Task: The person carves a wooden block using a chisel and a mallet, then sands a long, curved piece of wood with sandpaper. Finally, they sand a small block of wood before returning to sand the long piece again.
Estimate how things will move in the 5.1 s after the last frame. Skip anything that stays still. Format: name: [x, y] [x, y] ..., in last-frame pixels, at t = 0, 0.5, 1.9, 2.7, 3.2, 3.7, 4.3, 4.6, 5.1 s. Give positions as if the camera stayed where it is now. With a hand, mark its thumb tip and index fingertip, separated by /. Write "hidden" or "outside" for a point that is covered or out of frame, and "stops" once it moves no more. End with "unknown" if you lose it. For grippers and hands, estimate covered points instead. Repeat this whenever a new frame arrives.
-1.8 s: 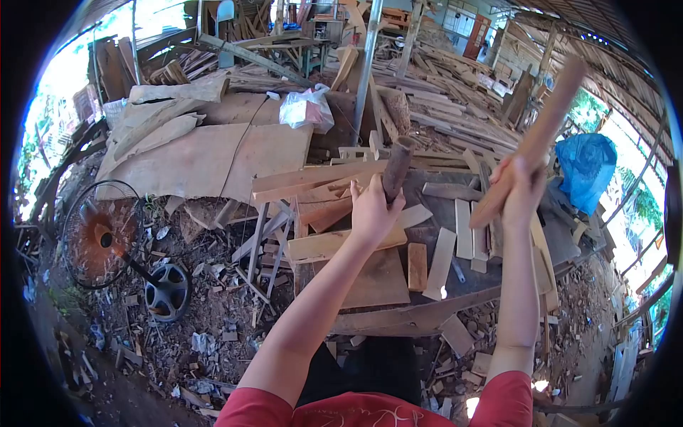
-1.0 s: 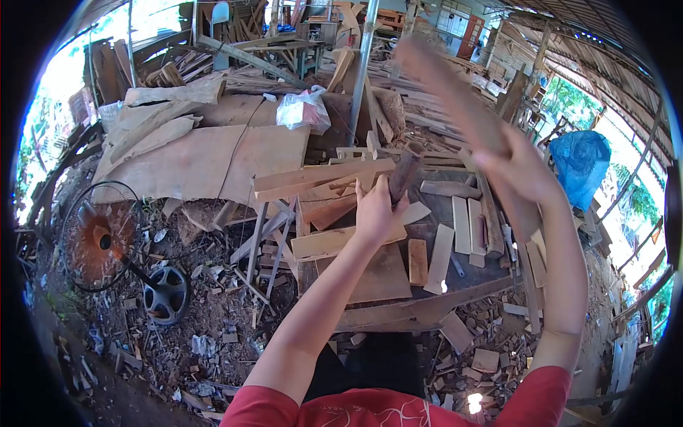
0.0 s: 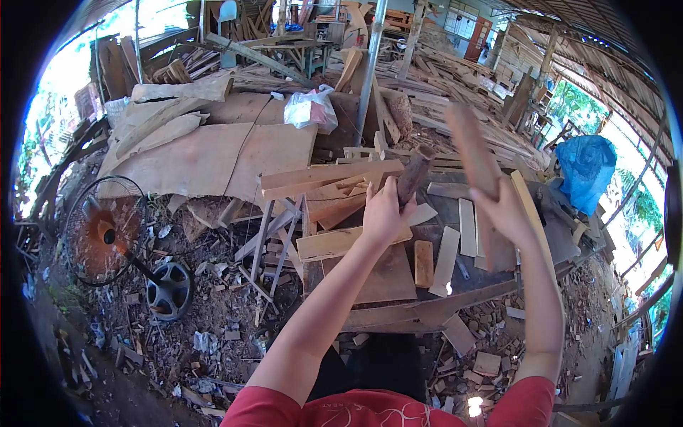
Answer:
wooden-handled chisel: [410, 181] [408, 180] [411, 237] [442, 249] [439, 229] [426, 213] stops
reddish wooden club mallet: [482, 181] [437, 228] [417, 197] stops
left hand: [413, 197]/[396, 191] [412, 197]/[396, 188] [379, 246]/[368, 221] [379, 249]/[369, 226] stops
right hand: [474, 190]/[494, 177] [435, 225]/[449, 230] [441, 262]/[444, 247] [499, 258]/[483, 254] [512, 240]/[483, 228] [491, 200]/[463, 202] [484, 191]/[461, 196] stops

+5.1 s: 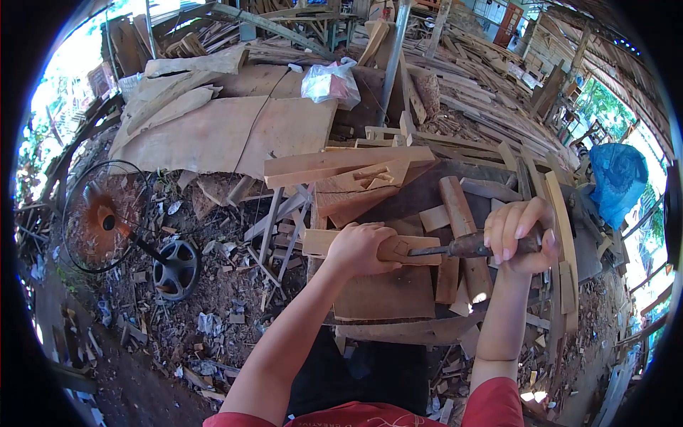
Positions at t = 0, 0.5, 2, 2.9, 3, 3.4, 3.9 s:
wooden-handled chisel: [472, 247] [464, 237] [439, 190] [453, 201] [441, 190] [465, 205] [462, 200]
reddish wooden club mallet: [462, 224] [462, 224] [465, 231] [530, 186] [573, 155] [583, 131] [556, 171]
carved wooden block: [371, 247] [372, 247] [390, 271] stops
left hand: [397, 265]/[391, 235] [397, 265]/[391, 235] [463, 197]/[454, 194] [476, 206]/[467, 199] [467, 198]/[457, 194] [483, 219]/[475, 196] [478, 212]/[474, 199]
right hand: [554, 235]/[525, 234] [541, 197]/[512, 216] [461, 248]/[481, 242] [568, 188]/[557, 184] [602, 179]/[585, 171] [617, 176]/[595, 186] [592, 188]/[578, 186]

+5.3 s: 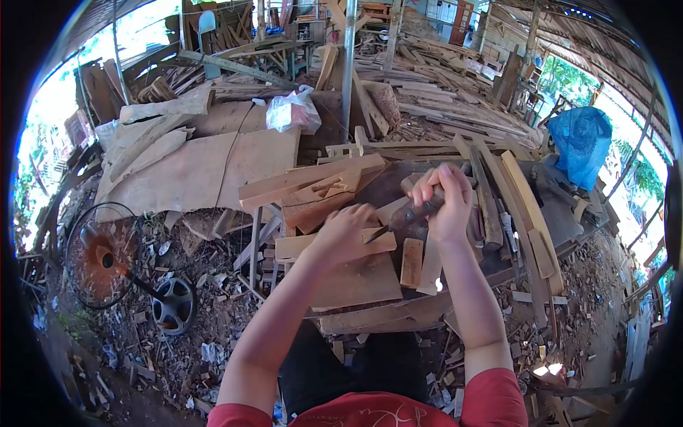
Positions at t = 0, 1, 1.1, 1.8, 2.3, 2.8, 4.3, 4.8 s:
wooden-handled chisel: [408, 215] [404, 272] [408, 278] [523, 239] [508, 219] stops
folded purple sandpaper: [479, 223] [479, 223] [479, 223] [479, 223] [479, 223] [482, 218] [394, 280] [401, 273]
left hand: [384, 247]/[373, 213] [360, 255]/[343, 229] [360, 255]/[344, 230] [361, 253]/[345, 228] [359, 252]/[344, 229] [360, 252]/[342, 227] [389, 277]/[382, 268] [406, 277]/[400, 270]
right hand: [446, 165]/[434, 185] [440, 280]/[429, 287] [445, 284]/[432, 292] [538, 239]/[530, 242] [508, 230]/[517, 222] [475, 229]/[482, 225] [408, 295]/[421, 264] [415, 288]/[399, 273]

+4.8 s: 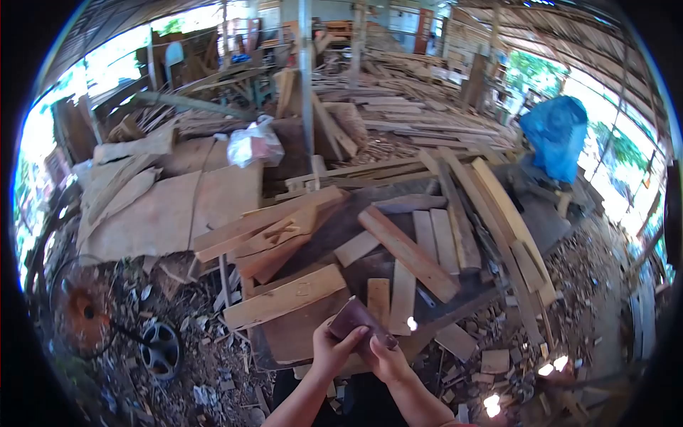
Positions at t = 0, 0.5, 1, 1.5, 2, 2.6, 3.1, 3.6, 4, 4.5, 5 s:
folded purple sandpaper: [361, 323] [515, 304] [536, 317] [543, 316] [527, 311] [417, 284] [280, 320] [339, 296] [399, 278] [401, 280] [358, 303]
long curved wooden slat: [494, 226] [494, 226] [494, 226] [505, 240] [418, 194] [242, 350] [217, 370] [223, 382] [222, 396] [225, 398] [244, 384]
left hand: [366, 330]/[358, 321] [368, 346]/[360, 351] [317, 331]/[319, 350] [292, 331]/[296, 345] [239, 323]/[256, 318] [129, 376]/[144, 346] [139, 419]/[148, 387] outside/[149, 408] outside/[156, 422] outside/[158, 421] outside/[160, 411]
right hand: [375, 341]/[360, 323] [519, 315]/[519, 302] [525, 326]/[543, 309] [534, 326]/[539, 321] [518, 324]/[526, 307] [422, 312]/[417, 301] [280, 364]/[266, 336] [331, 326]/[322, 305] [381, 293]/[378, 277] [397, 294]/[393, 273] [358, 335]/[352, 309]

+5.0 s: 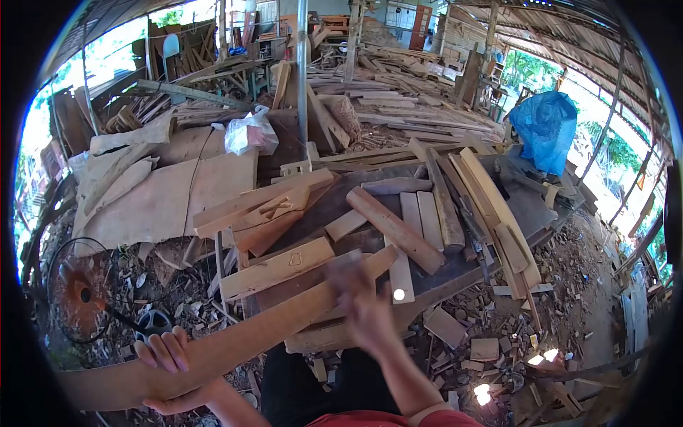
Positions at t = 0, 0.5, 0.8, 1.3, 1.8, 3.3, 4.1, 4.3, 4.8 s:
folded purple sandpaper: [346, 268] [329, 266] [393, 240] [379, 225] [323, 250] [320, 252] [285, 272] [350, 239] [321, 264]
long curved wooden slat: [237, 344] [250, 343] [244, 338] [219, 321] [219, 330] [210, 354] [189, 348] [181, 356] [191, 350]
left hand: [146, 401]/[153, 361] [161, 417]/[158, 371] [151, 400]/[125, 320] [119, 373]/[115, 326] [113, 390]/[125, 357] [134, 415]/[146, 388] [123, 387]/[133, 357] [129, 396]/[138, 365] [132, 384]/[149, 355]
right hand: [346, 297]/[340, 271] [338, 299]/[327, 277] [390, 255]/[384, 238] [380, 241]/[375, 220] [329, 275]/[320, 251] [330, 276]/[317, 256] [305, 296]/[288, 277] [354, 246]/[345, 244] [323, 286]/[318, 270]

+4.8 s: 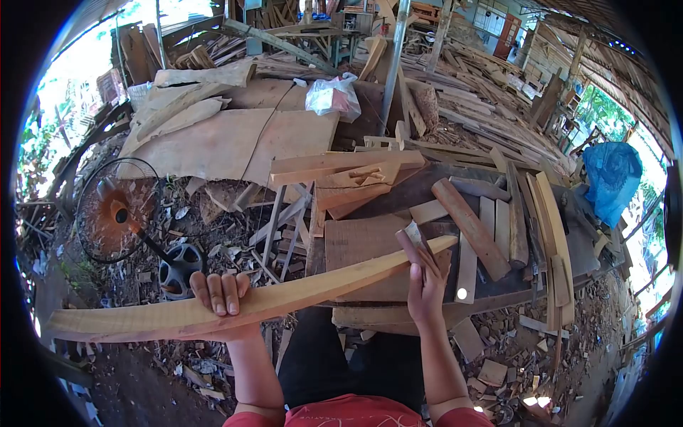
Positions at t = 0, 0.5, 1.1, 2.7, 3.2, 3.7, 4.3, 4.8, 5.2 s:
carved wooden block: [353, 237] [353, 237] [353, 237] [353, 237] [229, 292] [251, 312] [240, 313] [288, 227] [453, 184]
folded purple sandpaper: [415, 244] [400, 239] [330, 248] hidden hidden hidden [372, 188] [541, 276] [543, 309]
long curved wooden slat: [256, 305] [253, 286] [204, 269] hidden hidden hidden [329, 152] [465, 120] [520, 177]
left hand: [171, 335]/[205, 304] [166, 315]/[207, 277] [179, 286]/[232, 248] unknown
right hand: [412, 266]/[410, 249] [406, 257]/[401, 235] [334, 273]/[328, 243] unknown

